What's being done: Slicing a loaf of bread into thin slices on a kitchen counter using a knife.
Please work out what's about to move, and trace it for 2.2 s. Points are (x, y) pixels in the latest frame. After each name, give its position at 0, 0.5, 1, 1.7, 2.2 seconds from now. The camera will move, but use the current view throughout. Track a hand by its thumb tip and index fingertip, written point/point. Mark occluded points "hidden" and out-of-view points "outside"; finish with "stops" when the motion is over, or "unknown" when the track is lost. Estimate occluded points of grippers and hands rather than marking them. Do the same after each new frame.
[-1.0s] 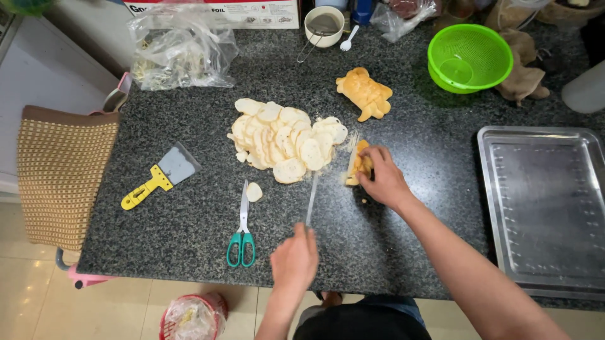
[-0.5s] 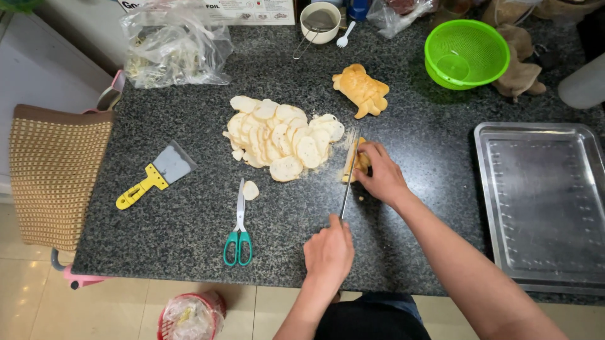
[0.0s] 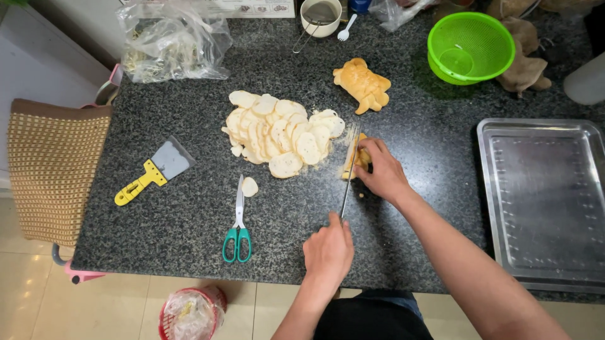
left hand: (345, 223)/(336, 223) (346, 217)/(337, 216) (344, 222)/(338, 223) (343, 222)/(336, 217) (342, 213)/(335, 209)

